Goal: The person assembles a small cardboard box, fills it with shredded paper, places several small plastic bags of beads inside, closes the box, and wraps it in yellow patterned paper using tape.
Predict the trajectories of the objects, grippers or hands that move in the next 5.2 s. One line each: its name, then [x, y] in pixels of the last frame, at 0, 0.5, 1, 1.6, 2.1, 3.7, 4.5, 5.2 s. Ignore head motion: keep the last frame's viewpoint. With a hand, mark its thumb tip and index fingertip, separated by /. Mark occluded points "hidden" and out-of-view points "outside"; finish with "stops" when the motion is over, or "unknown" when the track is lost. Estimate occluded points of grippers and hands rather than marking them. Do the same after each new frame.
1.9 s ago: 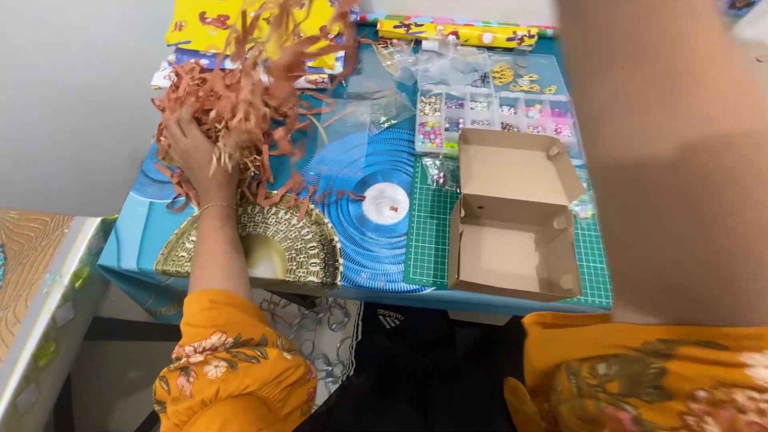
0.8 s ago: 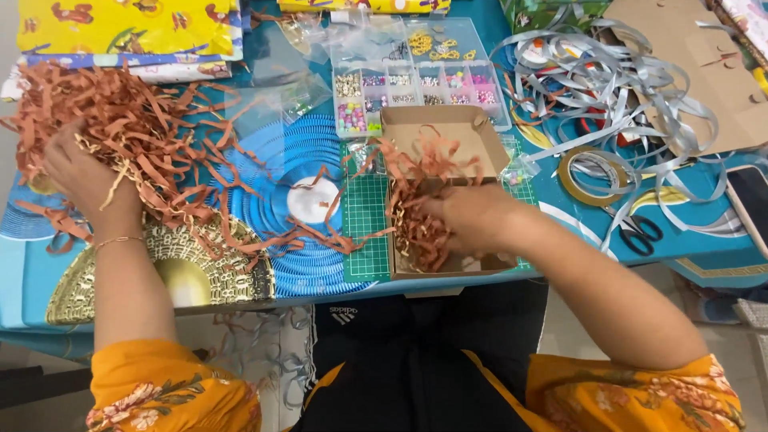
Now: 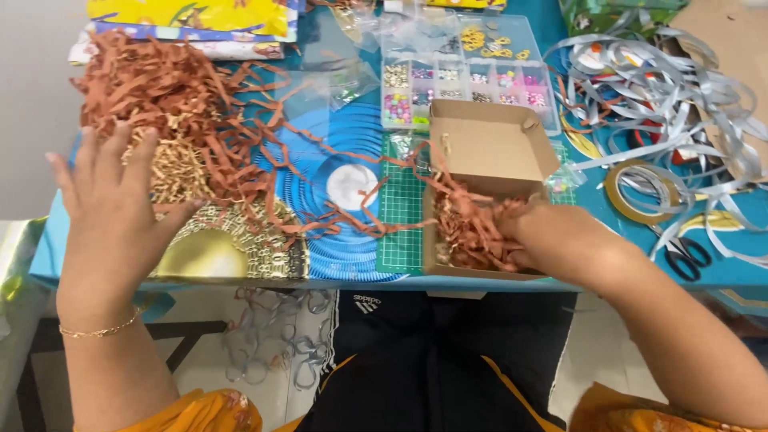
large pile of shredded paper: [174, 126] [166, 115] [147, 115] [150, 116] [133, 119] [157, 130] stops
handful of shredded paper: [478, 228] [493, 214] [493, 214] [493, 214] [493, 214] [486, 234] [471, 238] [485, 247]
loose strands of shredded paper: [342, 198] [321, 182] [335, 166] [318, 168] [513, 81] [488, 204] hidden hidden
left hand: [196, 203]/[150, 130] [244, 181]/[225, 127] [189, 160]/[180, 124] [270, 176]/[238, 114] [243, 141]/[209, 97] [475, 263]/[462, 248] [410, 241]/[393, 200] [440, 247]/[448, 248]
right hand: [513, 247]/[512, 236] [285, 258]/[262, 177] [326, 145]/[325, 139] [277, 150]/[289, 150] [544, 137]/[536, 145] [519, 27]/[503, 33] [485, 211]/[489, 156] [480, 204]/[476, 204]

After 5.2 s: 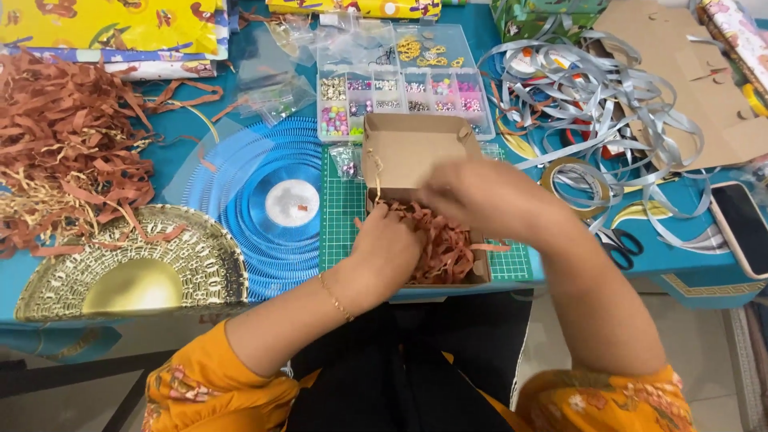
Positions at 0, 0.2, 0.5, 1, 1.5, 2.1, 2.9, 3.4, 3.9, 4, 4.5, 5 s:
small cardboard box: [422, 192] [422, 192] [422, 192] [422, 192] [422, 192] [422, 192] [425, 201] [394, 201] [367, 197] [370, 197] [389, 197] [420, 194]
handful of shredded paper: [438, 246] [439, 247] [403, 245] [428, 237] [432, 243] [424, 232] [426, 233] [400, 234] [383, 235] [385, 236] [400, 238] [421, 231]
left hand: [394, 250]/[402, 250] [399, 244]/[408, 244] [348, 210]/[365, 190] [385, 190]/[383, 170] [413, 267]/[407, 247] [471, 293]/[438, 247] [467, 298]/[427, 249] [442, 295]/[404, 223] [429, 292]/[422, 228] [432, 292]/[421, 233] [426, 289]/[403, 245] [451, 289]/[423, 234]
right hand: [420, 204]/[420, 204] [380, 178]/[382, 164] [429, 241]/[426, 244] [488, 255]/[485, 249] [505, 241]/[494, 229] [513, 221]/[510, 208] unknown

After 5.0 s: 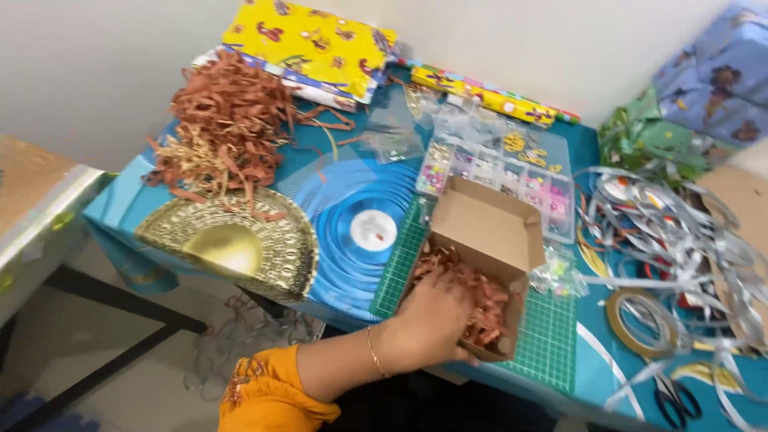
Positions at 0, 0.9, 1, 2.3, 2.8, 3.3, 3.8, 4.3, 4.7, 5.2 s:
small cardboard box: [478, 264] [492, 256] [490, 256] [460, 254] [461, 254] [464, 258] [455, 252] [478, 256] [479, 254] [487, 254]
handful of shredded paper: [468, 298] [493, 292] [489, 293] [450, 283] [450, 283] [454, 288] [440, 290] [466, 289] [475, 288] [489, 285]
left hand: [479, 363]/[468, 300] [475, 323]/[472, 304] [473, 322]/[468, 304] [480, 351]/[435, 324] [477, 351]/[439, 315] [485, 353]/[482, 286] [428, 295]/[436, 269] [461, 324]/[452, 293] [449, 345]/[449, 314] [471, 336]/[469, 312]
right hand: [765, 317]/[763, 318] [466, 323]/[483, 306] [467, 322]/[483, 308] unknown

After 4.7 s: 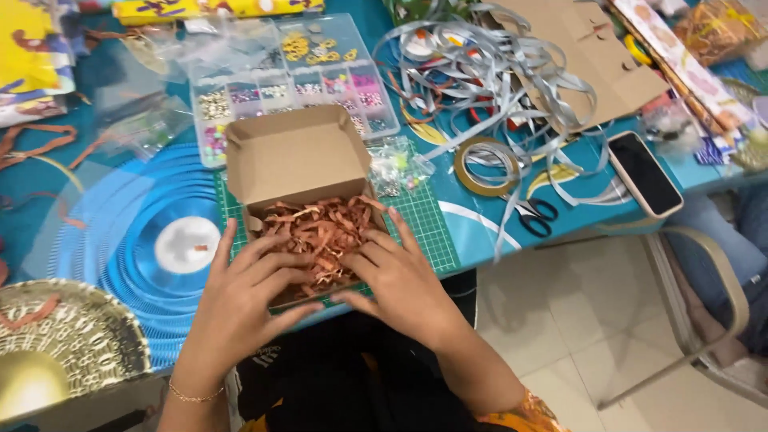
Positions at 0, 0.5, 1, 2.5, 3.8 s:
small cardboard box: [306, 202] [319, 194] [321, 194] [321, 194] [311, 214]
handful of shredded paper: [318, 240] [336, 226] [310, 246] stops
small clear bag of beads: hidden hidden hidden [391, 182] [401, 195]
left hand: [324, 311]/[308, 282] [344, 285]/[328, 266] [321, 301]/[291, 233] [279, 288]/[270, 228] [326, 321]/[281, 238]
right hand: [331, 300]/[345, 263] [341, 280]/[341, 253] [356, 275]/[364, 214] [391, 188]/[382, 173] [399, 185]/[400, 174]

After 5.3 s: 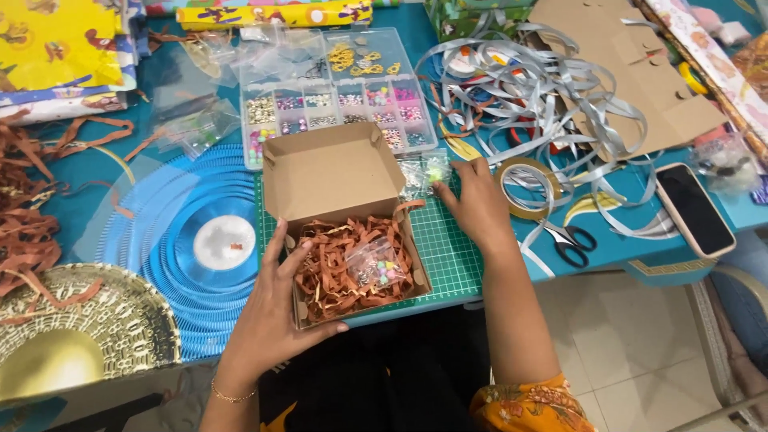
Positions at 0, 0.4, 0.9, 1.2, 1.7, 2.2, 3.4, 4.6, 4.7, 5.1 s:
bag of metallic beads: [437, 175] [447, 177] [324, 274] [337, 271] [332, 281] stops
bag of silver beads: hidden hidden hidden hidden [420, 179] [443, 214] [322, 273] [272, 313] stops
bag of neon green beads: [433, 172] [433, 172] [433, 172] [433, 172] [433, 172] [433, 172] [433, 172] [406, 204] [374, 222] [366, 244]
right hand: [435, 182]/[454, 164] [456, 182]/[459, 182] [343, 268]/[335, 258] [333, 284]/[333, 279] [439, 205]/[424, 181] [459, 226]/[442, 217] [328, 272]/[330, 255] [421, 226]/[417, 210] [389, 240]/[380, 227] [408, 235]/[381, 217]

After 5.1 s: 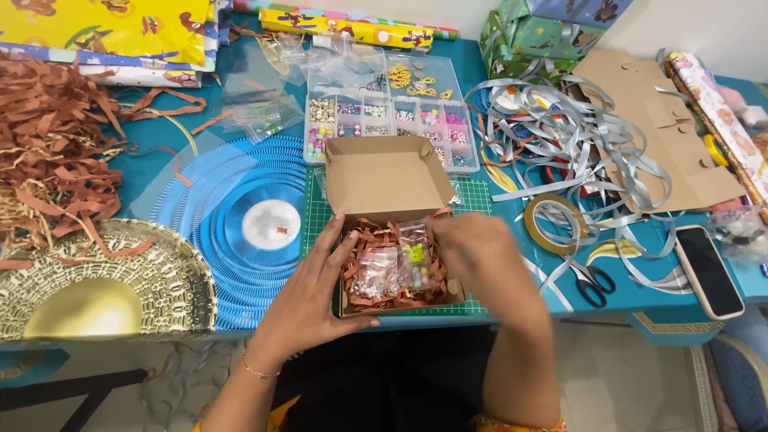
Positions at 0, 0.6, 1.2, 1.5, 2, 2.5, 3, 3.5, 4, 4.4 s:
small cardboard box: [391, 222] [394, 219] [391, 221] [391, 219] [394, 221] [346, 209] [367, 212] [381, 212] stops
bag of neon green beads: [415, 244] [433, 235] stops
bag of white beads: [456, 194] [462, 192] [429, 220] [399, 248] [397, 229] stops
bag of pink and blue beads: hidden hidden hidden hidden hidden [426, 187] [444, 180] [369, 233] [364, 241] [364, 241]
left hand: [379, 322]/[356, 232] [379, 318]/[358, 227] [379, 322]/[349, 226] [379, 320]/[352, 225] [379, 316]/[356, 248] [350, 295]/[307, 259] [363, 303]/[328, 260] [370, 307]/[341, 229] [368, 315]/[320, 214] [368, 314]/[308, 206]
right hand: [452, 243]/[430, 222] [456, 198]/[462, 182] [427, 229]/[436, 197] [388, 252]/[393, 234] [460, 175]/[456, 174] [426, 197]/[435, 173] [454, 180]/[451, 181] [385, 230]/[376, 214] [434, 184]/[432, 179] [436, 189]/[448, 178]

